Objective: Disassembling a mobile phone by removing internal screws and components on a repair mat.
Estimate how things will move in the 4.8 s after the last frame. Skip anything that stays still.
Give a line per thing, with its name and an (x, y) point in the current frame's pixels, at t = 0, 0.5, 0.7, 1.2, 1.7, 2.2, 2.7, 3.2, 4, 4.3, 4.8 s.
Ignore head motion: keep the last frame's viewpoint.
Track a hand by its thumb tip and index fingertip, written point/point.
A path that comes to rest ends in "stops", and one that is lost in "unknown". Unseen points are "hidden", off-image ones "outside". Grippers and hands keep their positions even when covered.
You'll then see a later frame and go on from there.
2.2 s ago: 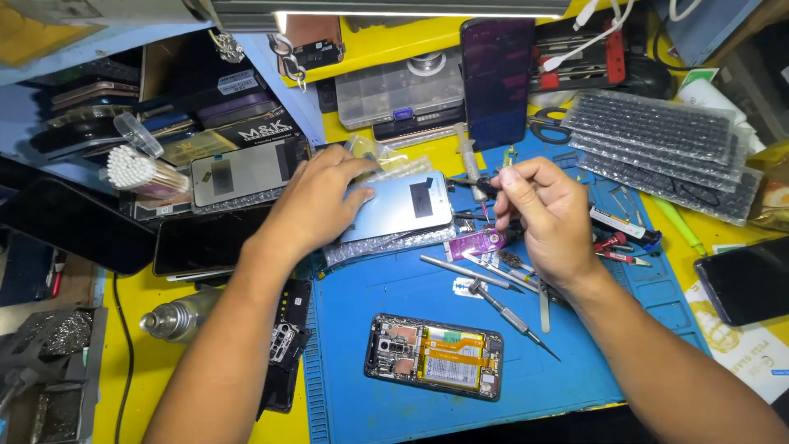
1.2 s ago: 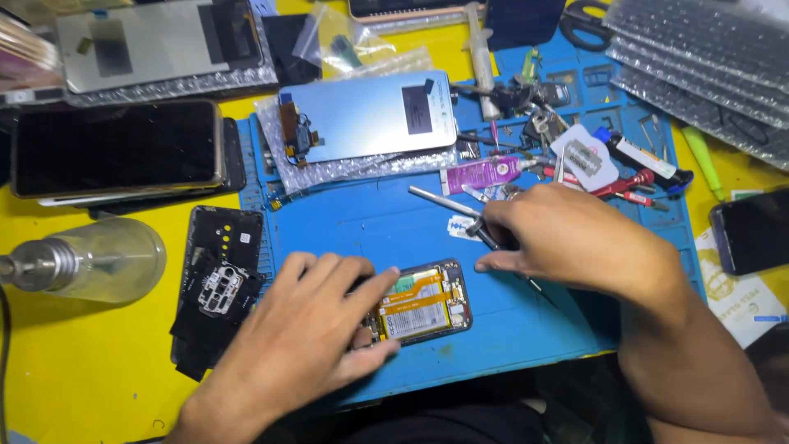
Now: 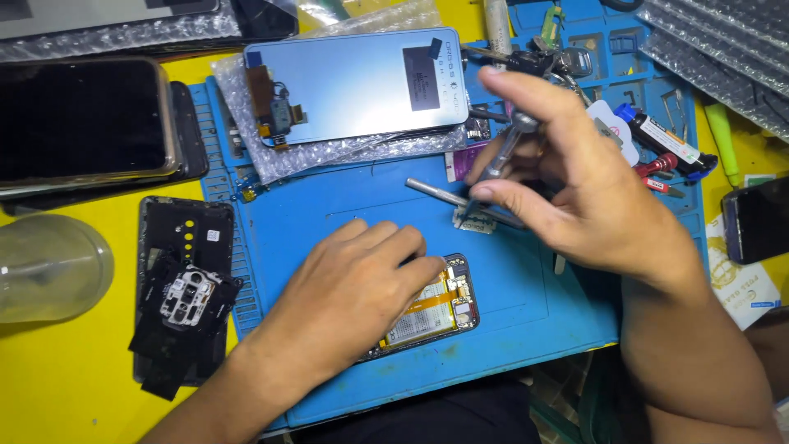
opened phone with exposed battery: (397, 313) (402, 323) (390, 329) (392, 325) (401, 320) (417, 312) (425, 309) (409, 309) (398, 315) (388, 319) (395, 312)
silver precision screwdriver: (503, 154) (472, 254) (468, 254) (438, 268) (432, 276) (426, 296) (425, 273) (428, 278) (456, 231) (589, 133) (538, 167)
left hand: (422, 283)/(431, 275) (415, 280)/(415, 289) (413, 286)/(418, 285) (403, 292)/(389, 278) (402, 289)/(388, 277) (398, 278)/(386, 284) (397, 272)/(385, 281) (388, 279)/(376, 281) (372, 276)/(383, 277) (396, 263)/(379, 268) (403, 283)/(383, 277)
right hand: (486, 193)/(492, 80) (470, 287)/(489, 266) (457, 284)/(482, 266) (449, 273)/(434, 258) (443, 280)/(435, 268) (438, 268)/(441, 266) (441, 285)/(433, 258) (440, 280)/(425, 259) (458, 238)/(444, 229) (594, 123)/(539, 117) (495, 205)/(514, 162)

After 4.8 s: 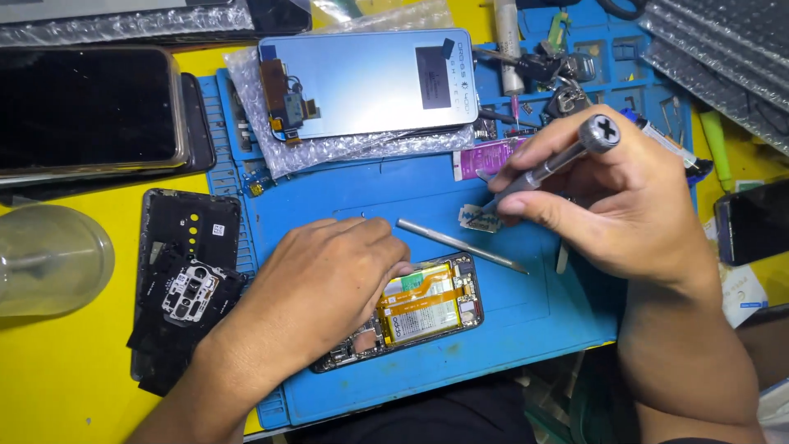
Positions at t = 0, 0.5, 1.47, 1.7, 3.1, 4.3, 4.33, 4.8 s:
opened phone with exposed battery: (399, 311) (397, 312) (394, 311) (394, 311) (367, 329) (380, 334) (381, 334) (397, 360)
silver precision screwdriver: (549, 166) (503, 188) (541, 145) (569, 137) (520, 154) (506, 171) stops
black motherboard cover with silver camera frame: (191, 294) (191, 294) (191, 294) (191, 294) hidden (199, 301) (199, 300) (204, 305)
left hand: (407, 281)/(387, 275) (408, 277)/(386, 275) (375, 271)/(374, 269) (380, 269)/(373, 269) (322, 233)/(288, 248) (171, 342)/(182, 286) (180, 340)/(188, 285) (111, 355)/(186, 276)
right hand: (504, 204)/(525, 162) (491, 227)/(497, 183) (514, 177)/(547, 125) (534, 158)/(569, 115) (499, 161)/(513, 141) (422, 362)/(376, 249) (420, 364)/(374, 249) (422, 318)/(375, 235)

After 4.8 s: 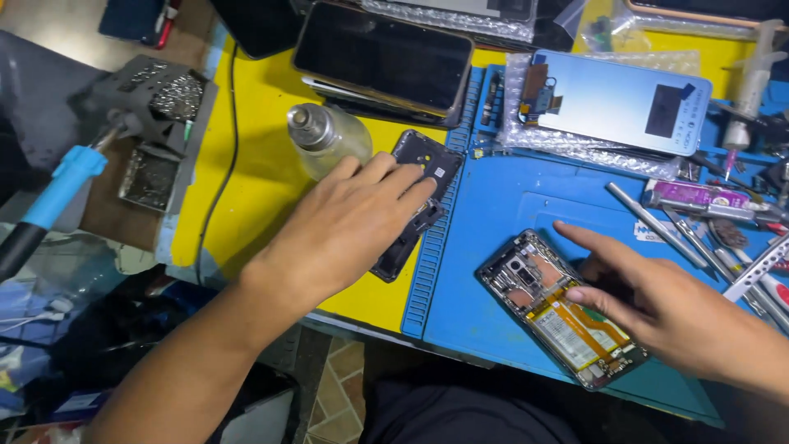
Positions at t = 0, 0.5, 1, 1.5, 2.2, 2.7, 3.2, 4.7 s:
opened phone with exposed battery: (561, 310) (564, 258) stops
black motherboard cover with silver camera frame: (417, 215) (391, 221) (322, 228) (353, 226) (351, 219) (346, 231) (335, 217) (335, 217)
small black speaker module: hidden hidden hidden hidden hidden (393, 221) (377, 235) (610, 258)
left hand: (361, 216)/(431, 183) (370, 246)/(411, 188) (299, 245)/(334, 199) (374, 229)/(371, 196) (371, 196)/(368, 207) (375, 227)/(368, 235) (356, 251)/(357, 231) (535, 270)/(534, 256)
right hand: (575, 301)/(555, 221) (596, 257)/(592, 185) (579, 278)/(593, 206) (574, 285)/(588, 219) (585, 289)/(592, 226) (442, 251)/(427, 203) (395, 216)/(399, 216) (602, 276)/(595, 235)

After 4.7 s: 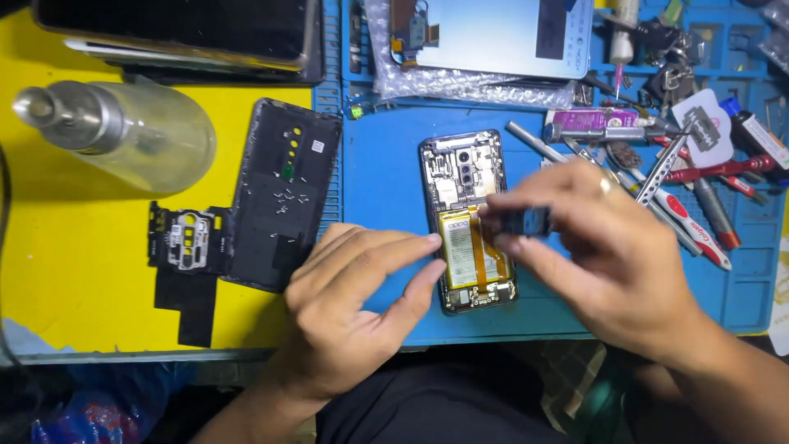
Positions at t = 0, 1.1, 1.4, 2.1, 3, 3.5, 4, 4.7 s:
small black speaker module: (518, 222) (472, 292) (468, 291) (472, 285) (483, 285) (479, 282) stops
left hand: (439, 260)/(434, 245) (442, 292)/(428, 292) (439, 292)/(430, 289) (445, 293)/(445, 287) (449, 308)/(460, 295) (444, 305)/(460, 289) (445, 285)/(442, 289) (449, 280)/(444, 288)
right hand: (513, 244)/(498, 198) (519, 313)/(493, 286) (522, 316)/(491, 285) (526, 309)/(491, 284) (529, 308)/(510, 291) (506, 308)/(478, 298) (500, 310)/(477, 296) (494, 312)/(476, 298)

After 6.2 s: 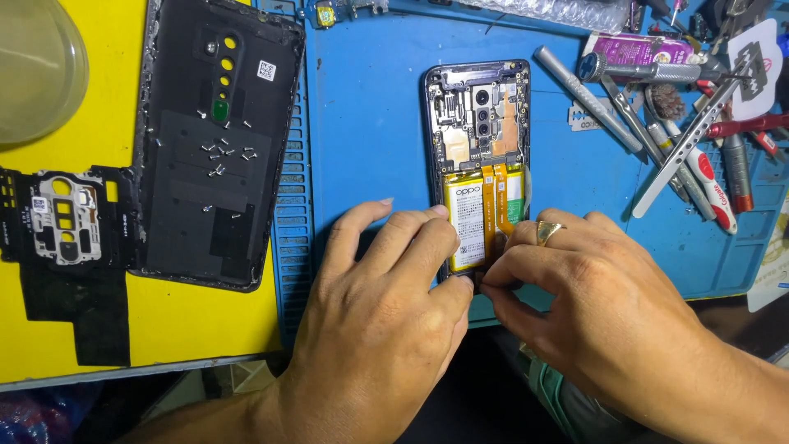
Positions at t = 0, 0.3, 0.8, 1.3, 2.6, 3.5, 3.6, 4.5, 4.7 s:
opened phone with exposed battery: (480, 176) (479, 175) (486, 175) (486, 169) (523, 176) (513, 160) (513, 158) (500, 154) (498, 156)
silver precision screwdriver: (653, 73) (653, 73) (653, 73) (653, 73) (768, 121) (689, 310) (687, 303) (679, 329) (655, 331)
small black speaker module: (481, 279) (477, 279) (517, 271) (525, 271) (543, 229) stops
left hand: (456, 280)/(449, 295) (459, 280)/(452, 293) (490, 304)/(487, 299) (511, 303)/(530, 281) (257, 164)/(260, 149) (548, 264)/(544, 260) (546, 259)/(546, 256) (541, 264)/(550, 257) (527, 260)/(549, 255)
right hand: (491, 296)/(491, 293) (491, 299)/(492, 297) (577, 278)/(566, 252) (606, 300)/(552, 269) (670, 129)/outside (631, 313)/outside (620, 308)/outside (684, 340)/(732, 343) (698, 353)/(617, 288)

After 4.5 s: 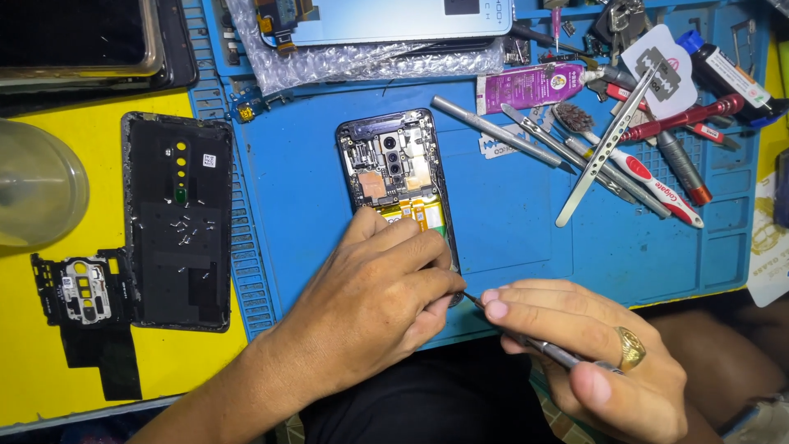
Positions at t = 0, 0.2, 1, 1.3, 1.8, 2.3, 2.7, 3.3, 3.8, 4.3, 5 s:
opened phone with exposed battery: (398, 207) (399, 208) (403, 232) (395, 240) (395, 273) (380, 280) (380, 280) (402, 277) (399, 283) stops
silver precision screwdriver: (546, 348) (543, 349) (556, 339) (579, 316) (558, 247) (524, 224) (522, 241) (531, 240) (583, 244) (562, 236) (549, 244)
left hand: (453, 295)/(459, 288) (442, 293)/(459, 286) (437, 246)/(452, 237) (441, 243)/(459, 229) (404, 327)/(421, 212) (138, 260)/(126, 251) (161, 215)/(167, 235) (430, 245)/(396, 241) (471, 228)/(472, 218) (457, 228)/(482, 219) (455, 225)/(479, 220)
right hand: (551, 358)/(557, 359) (561, 369)/(506, 312) (551, 353)/(566, 340) (570, 320)/(586, 310) (510, 254)/(550, 219) (520, 238)/(535, 184) (537, 238)/(524, 199) (520, 238)/(517, 219) (552, 246)/(656, 227) (566, 247)/(576, 233) (557, 254)/(550, 249)

